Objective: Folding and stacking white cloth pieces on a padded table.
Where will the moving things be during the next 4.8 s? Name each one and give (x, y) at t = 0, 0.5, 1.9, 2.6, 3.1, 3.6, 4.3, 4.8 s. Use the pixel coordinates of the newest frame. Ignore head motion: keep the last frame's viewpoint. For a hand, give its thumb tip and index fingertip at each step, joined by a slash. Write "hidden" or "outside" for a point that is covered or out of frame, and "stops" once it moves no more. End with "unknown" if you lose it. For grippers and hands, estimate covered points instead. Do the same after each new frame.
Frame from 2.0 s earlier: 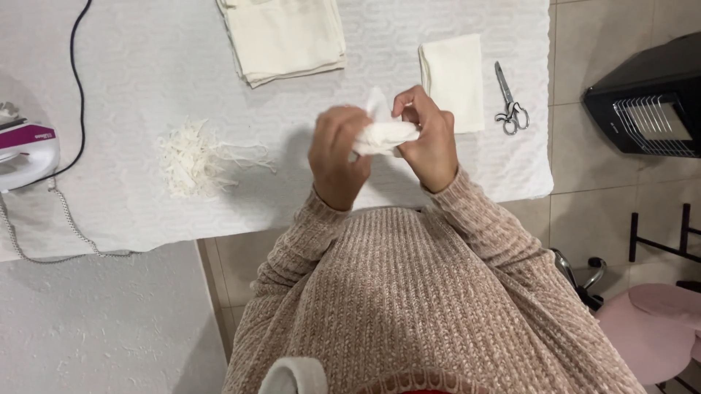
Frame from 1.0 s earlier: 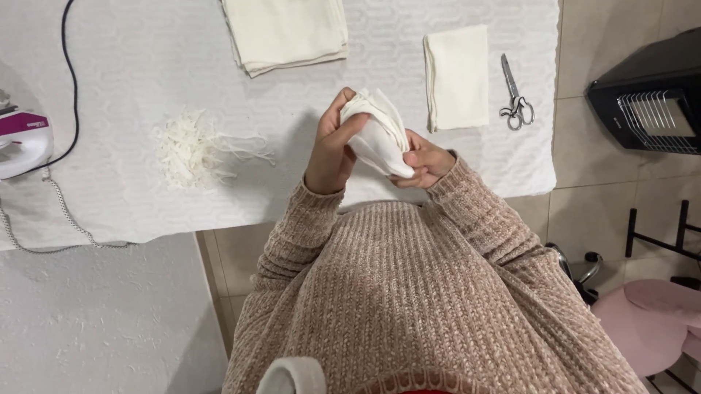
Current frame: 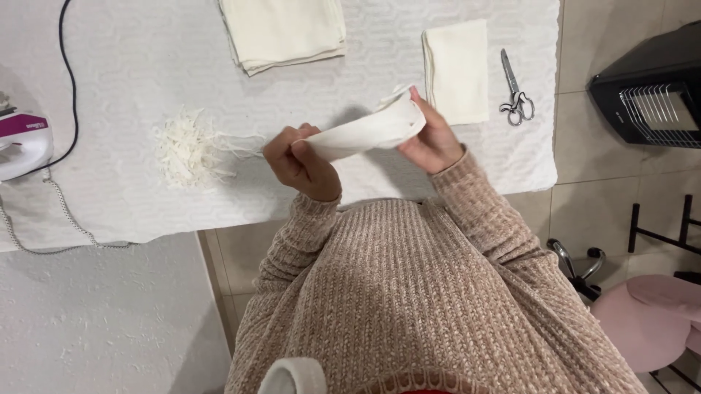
white cloth pouch: (370, 130) (354, 127) (351, 133) (353, 122) (358, 121) (358, 121) (354, 124) (357, 118)
left hand: (293, 144)/(296, 137) (292, 142)/(300, 135) (359, 102)/(358, 102) (310, 112)/(308, 109) (328, 139)/(319, 147) (312, 147)/(318, 147) (323, 118)/(319, 140) (316, 99)/(317, 100)
right hand: (409, 92)/(388, 93) (392, 103)/(389, 96) (367, 137)/(369, 120) (384, 112)/(382, 97) (344, 134)/(348, 97) (341, 129)/(341, 96) (351, 118)/(360, 83) (368, 107)/(381, 67)

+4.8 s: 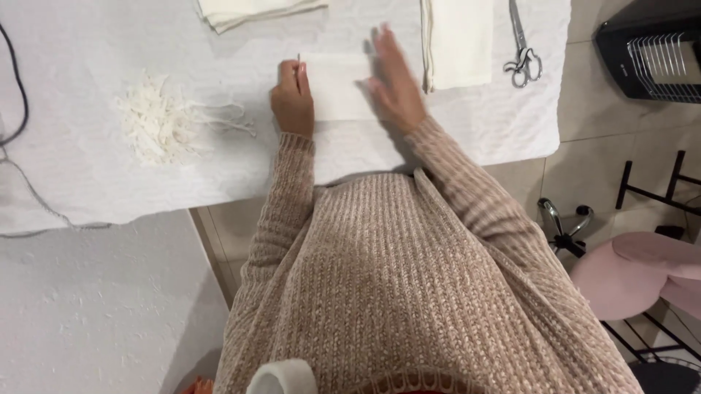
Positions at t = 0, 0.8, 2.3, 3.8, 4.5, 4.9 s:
white cloth pouch: (348, 86) (338, 83) (331, 87) (389, 84) (392, 91) (396, 96)
metal scissors: (521, 49) (518, 58) (394, 88) (383, 140) (383, 149) (385, 151)
left hand: (301, 65)/(303, 66) (386, 98)/(373, 89) (397, 104)/(390, 104) (370, 78)/(359, 66) (367, 82)/(360, 78) (369, 79)/(363, 79)
right hand: (361, 76)/(376, 28) (513, 69)/(507, 62) (357, 115)/(356, 109) (390, 112)/(390, 99) (386, 115)/(390, 111) (389, 114)/(395, 107)

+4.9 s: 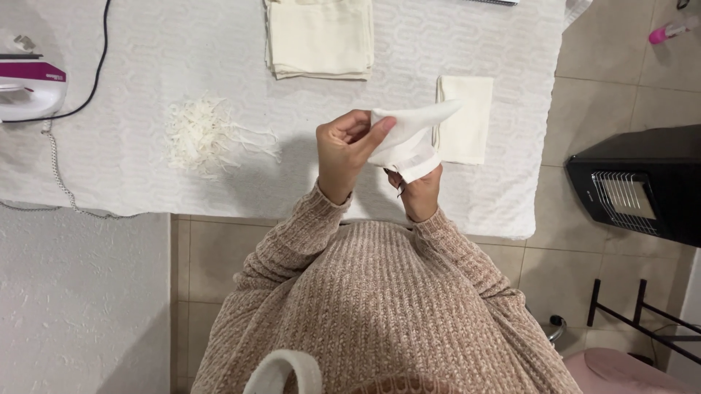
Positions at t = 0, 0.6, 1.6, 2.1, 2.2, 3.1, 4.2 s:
white cloth pouch: (411, 138) (408, 135) (388, 99) (443, 154) (460, 144) (454, 115) (456, 109)
left hand: (392, 120)/(387, 121) (387, 120)/(385, 120) (356, 88)/(361, 90) (418, 121)/(441, 120) (433, 103)/(454, 98) (435, 94)/(434, 80) (347, 124)/(350, 127)
right hand: (399, 158)/(404, 155) (398, 158)/(402, 154) (398, 178)/(399, 171) (434, 183)/(439, 150) (454, 154)/(451, 148) (418, 136)/(438, 108) (427, 111)/(431, 89)

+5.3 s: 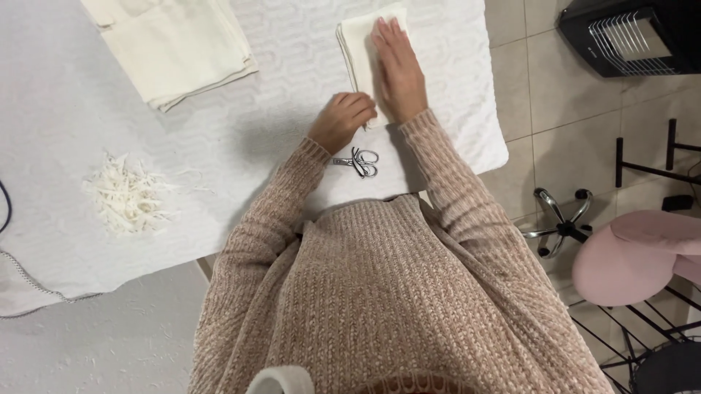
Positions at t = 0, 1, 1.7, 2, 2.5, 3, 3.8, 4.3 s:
white cloth pouch: (184, 55) (157, 52) (257, 130) (263, 124) (272, 115) (282, 128) (259, 129) (250, 153)
metal scissors: (353, 162) (336, 154) (352, 147) stops
left hand: (370, 112)/(377, 109) (183, 56)/(187, 50) (314, 160)/(308, 149) (309, 149)/(309, 147) (303, 133)/(294, 115) (288, 122)/(278, 124) (269, 106)/(249, 103) (259, 127)/(250, 129)
right hand: (373, 51)/(370, 32) (351, 146)/(352, 143) (325, 134)/(319, 111) (324, 155)/(322, 119) (303, 116)/(312, 115) (295, 107)/(297, 90) (280, 144)/(294, 140) (273, 126)/(276, 116)

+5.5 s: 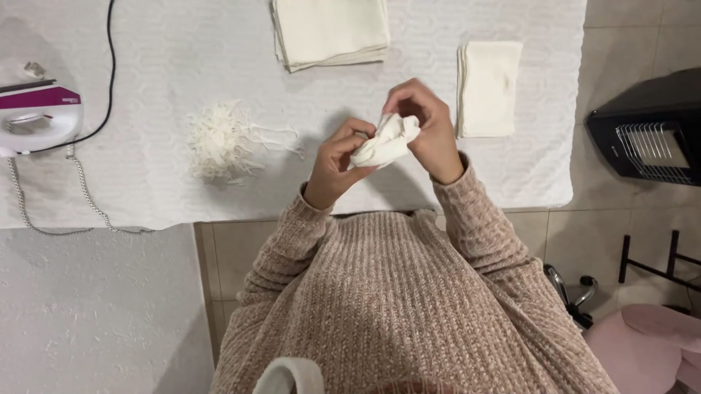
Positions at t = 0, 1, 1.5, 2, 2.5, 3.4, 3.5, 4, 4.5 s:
white cloth pouch: (384, 141) (381, 130) (383, 131) (397, 139) (376, 139) (378, 140) (377, 141) (378, 134) (380, 159)
left hand: (380, 161)/(377, 152) (380, 146)/(373, 131) (378, 134)/(373, 144) (394, 154)/(385, 156) (368, 111)/(373, 106) (364, 125)/(366, 112) (365, 126)/(364, 114) (351, 129)/(354, 120) (355, 122)/(366, 119)
right hand: (378, 120)/(388, 108) (387, 118)/(387, 102) (370, 126)/(388, 95) (389, 104)/(401, 90) (377, 134)/(393, 139) (391, 159)/(376, 144) (401, 160)/(384, 154) (393, 133)/(377, 119) (404, 138)/(381, 142)

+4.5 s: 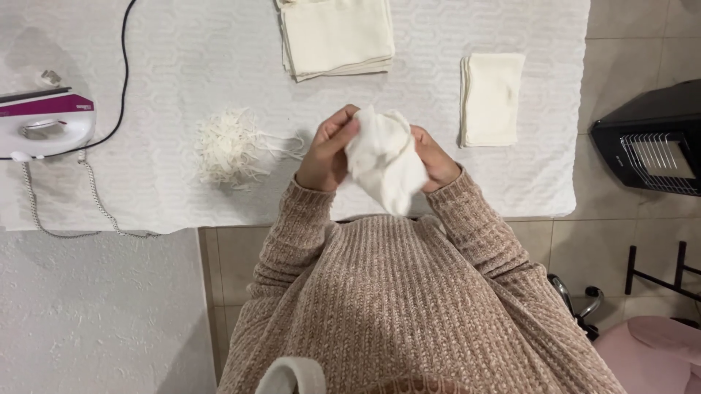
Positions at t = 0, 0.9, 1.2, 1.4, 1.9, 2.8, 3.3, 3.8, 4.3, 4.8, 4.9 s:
white cloth pouch: (383, 156) (377, 126) (381, 134) (383, 133) (389, 134) (371, 136) (373, 138) (372, 149) (371, 150) (362, 150) (362, 153)
left hand: (360, 119)/(370, 117) (350, 114)/(342, 110) (370, 128)/(357, 89) (380, 137)/(360, 91) (374, 133)/(361, 136) (332, 112)/(333, 118) (313, 115)/(327, 122) (344, 125)/(335, 128) (376, 151)/(383, 131) (350, 144)/(343, 121) (341, 143)/(339, 135)
right hand: (408, 137)/(384, 140) (406, 141)/(390, 117) (391, 128)/(368, 128) (401, 111)/(371, 111) (422, 111)/(398, 103) (410, 115)/(387, 122) (430, 124)/(414, 132) (408, 143)/(412, 133) (369, 161)/(370, 132) (379, 137)/(379, 106) (378, 144)/(379, 116)

